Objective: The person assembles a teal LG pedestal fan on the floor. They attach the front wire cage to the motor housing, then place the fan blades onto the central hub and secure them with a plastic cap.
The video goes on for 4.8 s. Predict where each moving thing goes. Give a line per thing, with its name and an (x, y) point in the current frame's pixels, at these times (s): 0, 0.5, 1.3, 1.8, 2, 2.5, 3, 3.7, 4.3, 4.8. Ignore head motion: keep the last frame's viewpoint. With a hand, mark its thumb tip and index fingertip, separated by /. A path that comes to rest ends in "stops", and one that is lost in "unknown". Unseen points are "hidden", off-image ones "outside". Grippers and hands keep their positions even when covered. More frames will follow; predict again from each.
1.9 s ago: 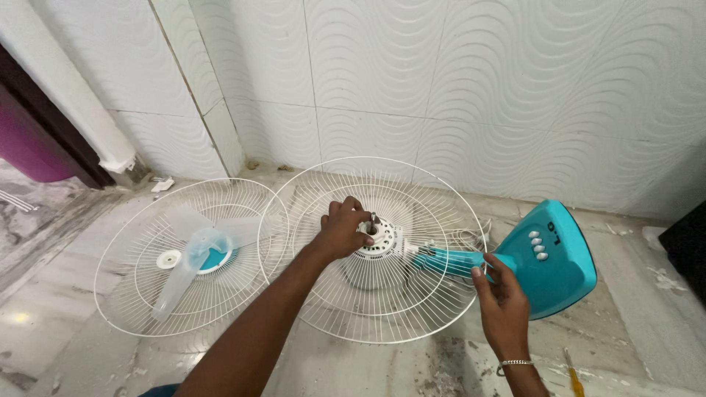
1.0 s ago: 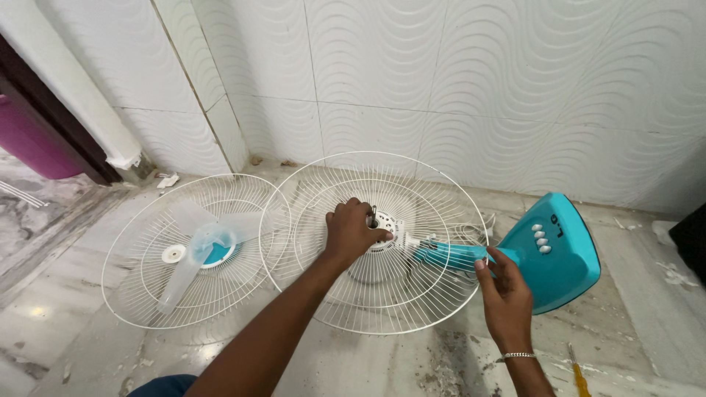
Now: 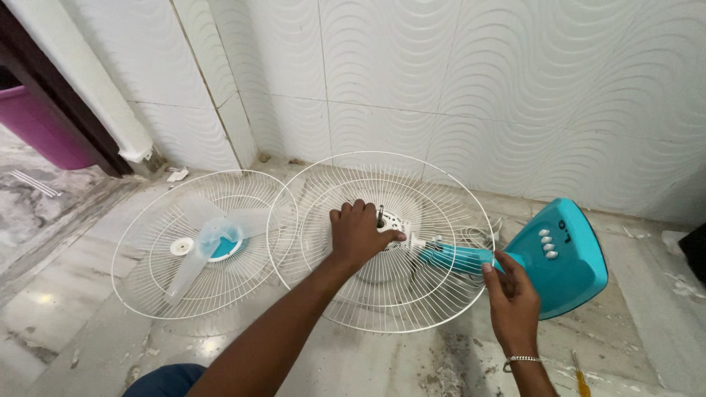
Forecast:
left hand: (405, 240)/(375, 225) (396, 243)/(378, 207) (390, 240)/(375, 223) (384, 244)/(372, 210) (391, 242)/(365, 219) (392, 241)/(378, 222) (395, 235)/(364, 218) (395, 242)/(387, 224) (394, 244)/(368, 222) (382, 247)/(380, 224)

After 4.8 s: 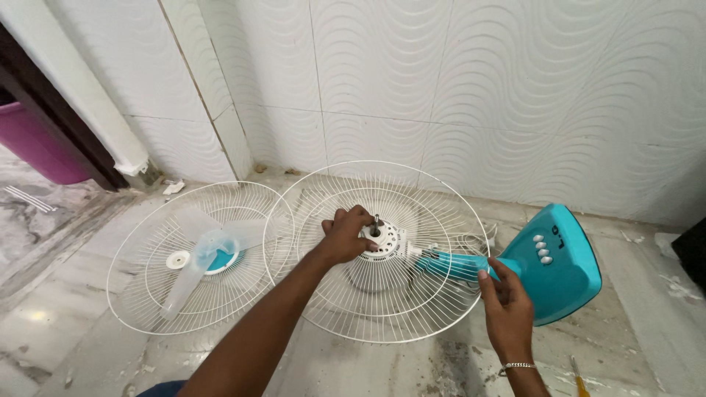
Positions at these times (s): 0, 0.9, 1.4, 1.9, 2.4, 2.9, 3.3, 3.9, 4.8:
left hand: (378, 253)/(375, 230) (388, 250)/(372, 231) (381, 255)/(375, 225) (379, 262)/(372, 225) (379, 264)/(365, 221) (388, 245)/(368, 229) (391, 247)/(374, 226) (387, 248)/(376, 224) (386, 258)/(377, 229)
right hand: (482, 274)/(492, 259) (573, 246)/(613, 227) (555, 267)/(609, 250) (554, 275)/(606, 260) (553, 282)/(608, 265) (547, 293)/(601, 270) (555, 291)/(606, 271) (557, 290)/(606, 270) (561, 287)/(604, 281)

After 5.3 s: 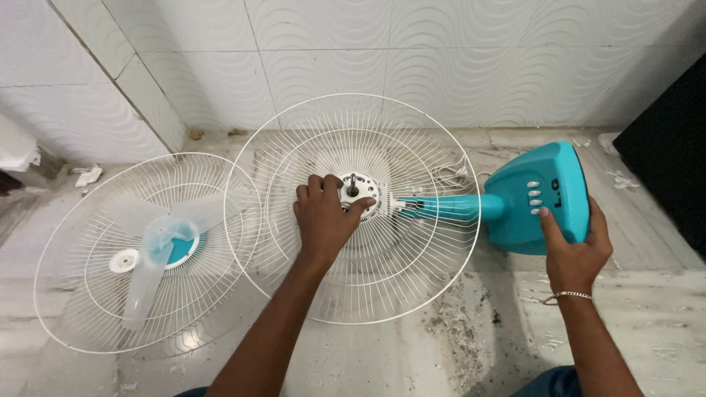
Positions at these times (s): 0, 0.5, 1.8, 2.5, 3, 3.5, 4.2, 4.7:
left hand: (374, 205)/(340, 189) (369, 199)/(343, 183) (363, 202)/(329, 164) (377, 203)/(341, 192) (374, 210)/(335, 176) (372, 209)/(349, 187) (384, 210)/(338, 181) (377, 205)/(337, 190)

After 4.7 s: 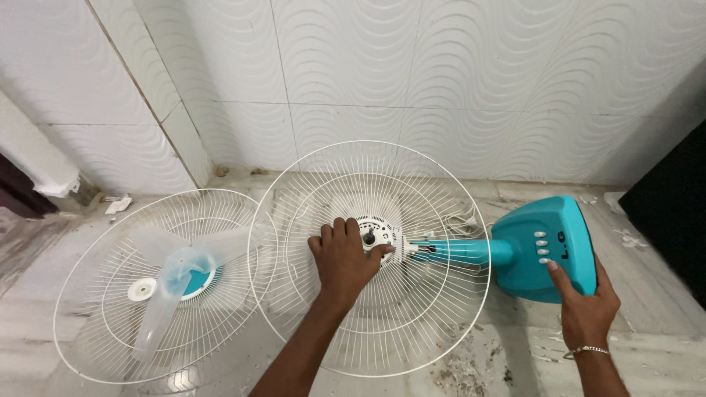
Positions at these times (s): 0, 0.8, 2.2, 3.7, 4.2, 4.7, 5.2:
left hand: (391, 249)/(354, 234) (395, 252)/(358, 223) (392, 246)/(358, 233) (370, 243)/(356, 219) (387, 248)/(367, 231) (387, 247)/(365, 226) (378, 260)/(380, 231)

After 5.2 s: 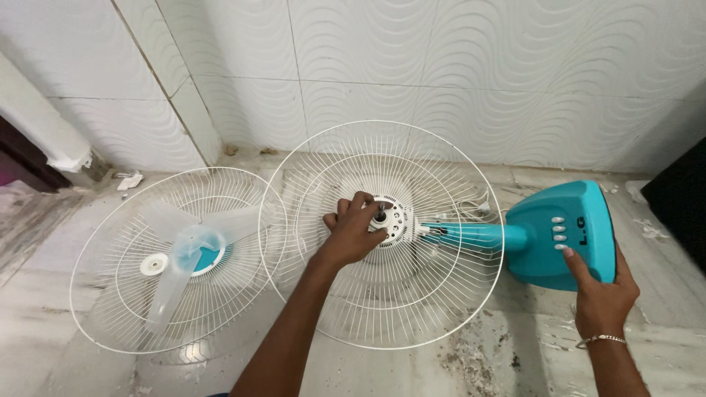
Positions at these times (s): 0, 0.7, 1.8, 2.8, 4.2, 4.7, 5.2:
left hand: (386, 237)/(389, 209) (383, 231)/(367, 215) (362, 232)/(377, 205) (407, 239)/(382, 211) (387, 233)/(384, 211) (387, 235)/(387, 209) (387, 229)/(371, 188)

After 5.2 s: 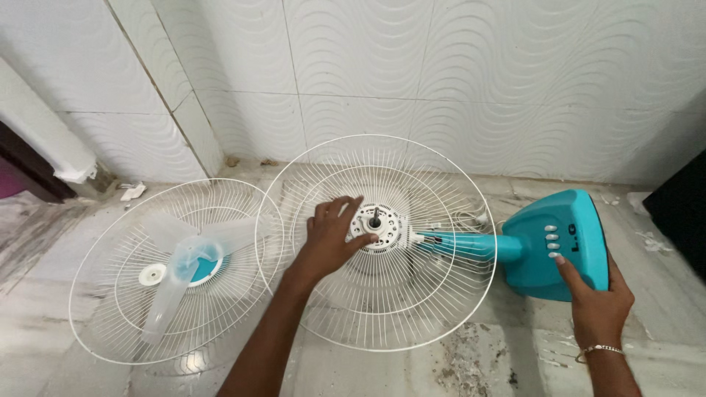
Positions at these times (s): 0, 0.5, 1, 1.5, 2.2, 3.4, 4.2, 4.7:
teal LG fan with white wire cage: (445, 244) (446, 242) (439, 245) (443, 247) (439, 245) (450, 233) (455, 228) (447, 226)
left hand: (378, 242)/(363, 201) (302, 241)/(260, 215) (260, 217)/(268, 221) (262, 225)/(273, 227) (261, 238)/(272, 229) (307, 240)/(270, 232) (293, 274)/(264, 231) (278, 272)/(259, 229)
right hand: (556, 261)/(587, 247) (557, 258)/(580, 247) (548, 278)/(597, 268) (548, 274)/(592, 266) (544, 258)/(579, 244) (548, 277)/(587, 275) (528, 299)/(557, 314) (522, 304)/(544, 312)

